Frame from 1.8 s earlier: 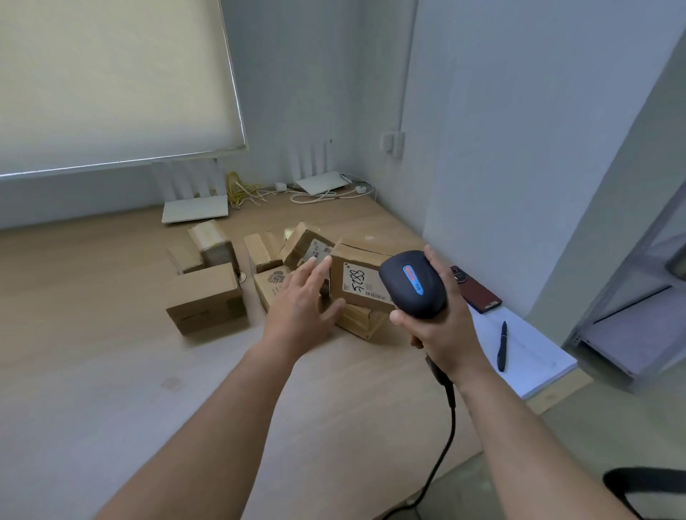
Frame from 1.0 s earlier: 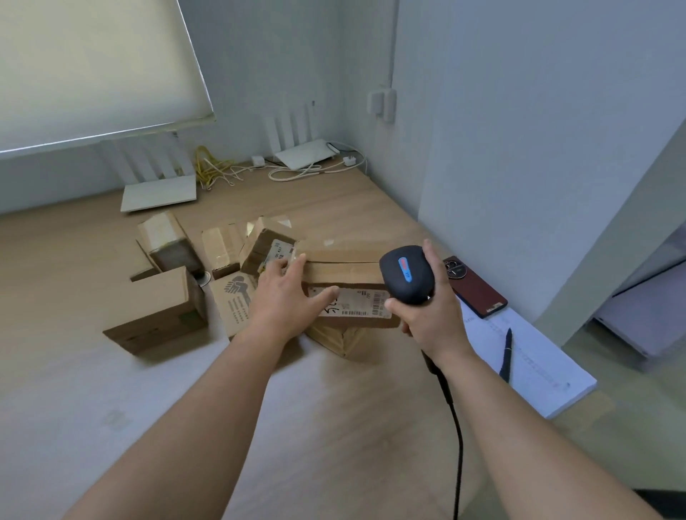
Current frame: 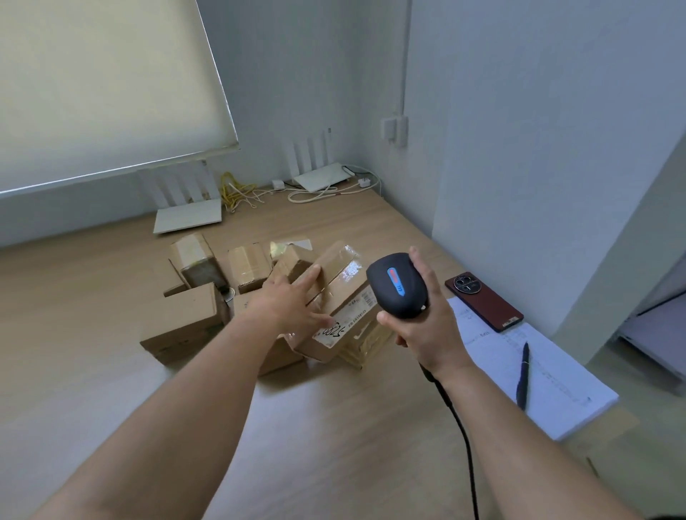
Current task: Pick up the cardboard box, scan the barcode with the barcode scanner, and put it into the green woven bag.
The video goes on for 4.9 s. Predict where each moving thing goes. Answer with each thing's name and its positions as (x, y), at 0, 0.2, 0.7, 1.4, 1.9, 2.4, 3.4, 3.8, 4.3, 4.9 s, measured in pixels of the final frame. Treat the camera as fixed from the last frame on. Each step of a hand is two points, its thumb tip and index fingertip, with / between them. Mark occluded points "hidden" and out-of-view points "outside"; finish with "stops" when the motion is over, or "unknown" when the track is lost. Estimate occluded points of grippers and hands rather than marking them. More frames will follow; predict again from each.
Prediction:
black barcode scanner: (399, 288) (376, 296) (301, 307) (270, 316) (284, 326) (229, 389) hidden hidden hidden hidden
cardboard box marked 8825: (334, 300) (311, 306) (233, 290) (215, 296) (211, 321) (141, 409) hidden hidden hidden hidden
left hand: (336, 318)/(315, 259) (315, 327)/(280, 268) (230, 315)/(177, 290) (207, 322)/(157, 294) (212, 352)/(150, 319) (147, 456)/(46, 427) unknown
right hand: (375, 316)/(407, 246) (352, 326)/(383, 251) (281, 348)/(296, 263) (247, 364)/(256, 272) (263, 367)/(281, 271) (212, 446)/(222, 330) unknown

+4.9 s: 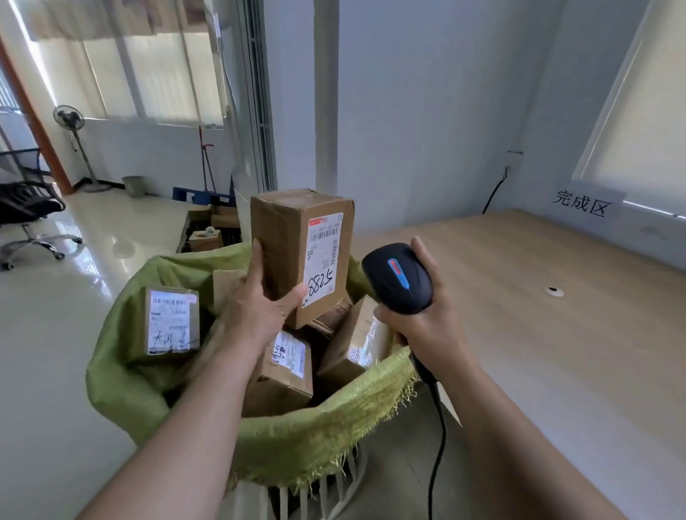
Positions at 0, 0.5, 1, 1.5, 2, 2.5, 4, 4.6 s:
black barcode scanner: (399, 282) (375, 233) (397, 247) (499, 311) outside hidden hidden hidden
cardboard box marked 8825: (303, 255) (311, 218) (291, 254) (291, 254) hidden hidden hidden hidden
left hand: (308, 278)/(254, 232) (302, 239)/(281, 195) (337, 236)/(329, 223) (425, 296)/(417, 277) (675, 442)/(640, 383) outside unknown
right hand: (370, 316)/(407, 240) (355, 252)/(386, 205) (376, 269)/(408, 220) (468, 330)/(515, 278) outside unknown

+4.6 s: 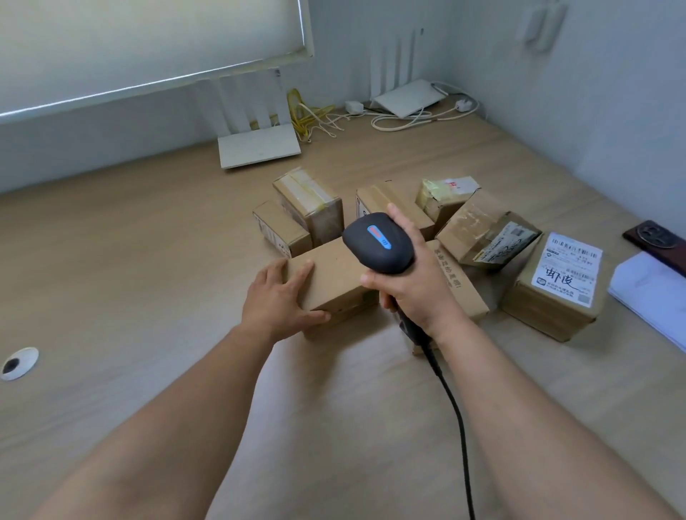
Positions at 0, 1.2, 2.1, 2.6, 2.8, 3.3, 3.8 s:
black barcode scanner: (381, 248) (304, 383) (197, 471) outside outside outside outside
cardboard box marked 11-医: (332, 281) (229, 386) (96, 361) (49, 379) (43, 386) (7, 424) outside
left hand: (328, 311)/(308, 256) (248, 408)/(190, 365) (103, 420)/(2, 361) (31, 451)/outside (20, 463)/outside outside outside
right hand: (362, 279)/(385, 203) (282, 433)/(306, 315) outside/(185, 393) outside/(125, 473) outside/(110, 495) outside outside

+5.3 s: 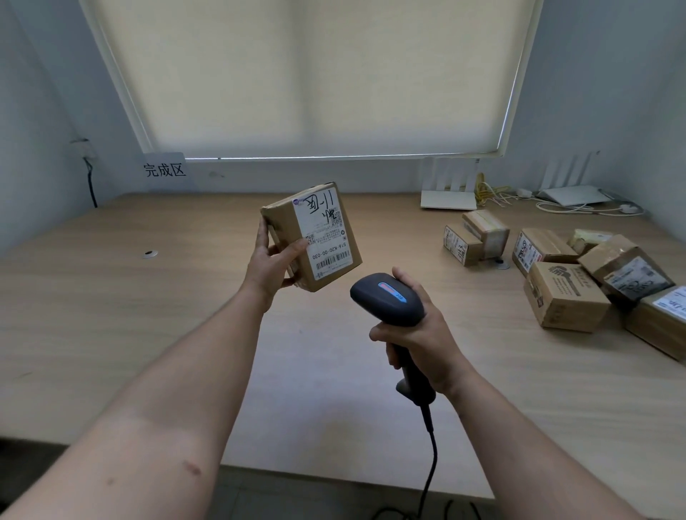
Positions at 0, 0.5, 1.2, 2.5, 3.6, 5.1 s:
black barcode scanner: (390, 305) (407, 329) (398, 376) outside outside (531, 312)
cardboard box marked 11-医: (312, 236) (316, 252) (293, 286) outside outside hidden
left hand: (305, 244)/(265, 215) (307, 259)/(266, 227) (279, 292)/(237, 259) outside outside (442, 319)/(426, 284)
right hand: (372, 338)/(386, 271) (384, 368)/(400, 292) (376, 423)/(388, 334) outside outside (497, 338)/(539, 270)

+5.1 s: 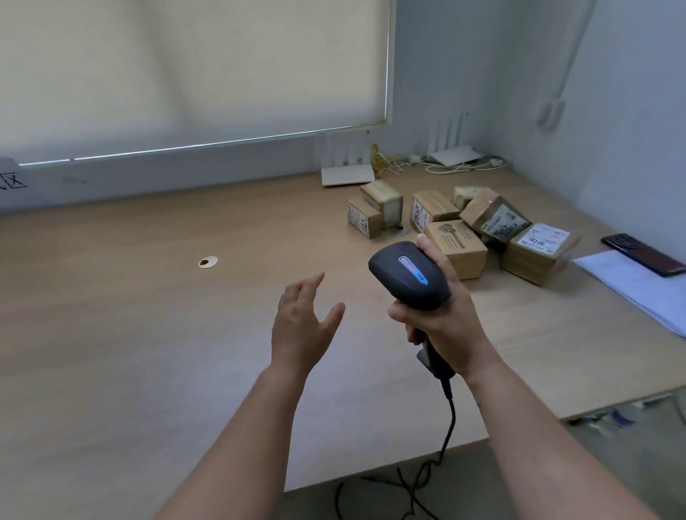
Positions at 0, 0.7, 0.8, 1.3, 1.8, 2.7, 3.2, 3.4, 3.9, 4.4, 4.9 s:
black barcode scanner: (411, 280) (513, 215) (526, 208) (524, 216) (496, 223) (441, 235) (430, 241) (413, 247) (351, 265) (324, 272) (316, 296)
cardboard box with black logo: (459, 248) (459, 248) (459, 248) (462, 240) (426, 255) (365, 274) (348, 281) (333, 287) (276, 280) (255, 288) (226, 335)
left hand: (338, 303)/(318, 270) (434, 241)/(416, 216) (451, 237)/(431, 212) (488, 238)/(456, 223) (450, 259)/(421, 243) (382, 269)/(359, 260) (355, 293)/(323, 258) (351, 307)/(306, 271) (292, 309)/(247, 266) (269, 318)/(217, 276) (265, 356)/(185, 330)
right hand: (385, 313)/(411, 237) (495, 236)/(518, 183) (505, 229)/(531, 178) (512, 233)/(526, 192) (486, 242)/(496, 199) (435, 257)/(439, 209) (423, 265)/(427, 214) (405, 272)/(410, 220) (344, 294)/(342, 239) (314, 304)/(313, 245) (309, 336)/(305, 259)

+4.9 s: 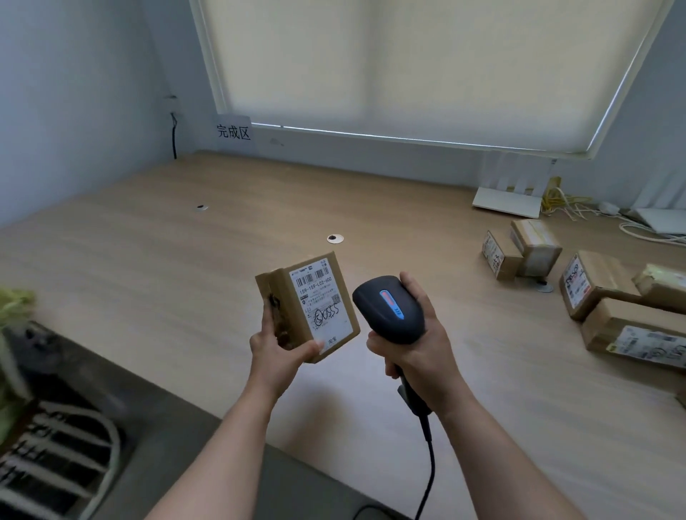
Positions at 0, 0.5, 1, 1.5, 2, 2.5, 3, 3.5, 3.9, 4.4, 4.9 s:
black barcode scanner: (390, 313) (280, 360) outside outside outside outside outside outside outside (318, 461) (544, 443)
cardboard box with black logo: (309, 307) (192, 379) outside outside outside outside outside outside hidden hidden hidden
left hand: (327, 342)/(281, 288) (211, 425)/(127, 374) outside outside outside outside outside outside outside (280, 401)/(270, 334) (448, 379)/(437, 318)
right hand: (367, 346)/(394, 274) (257, 404)/(282, 306) outside outside outside outside outside outside outside (274, 498)/(348, 394) (490, 456)/(590, 389)

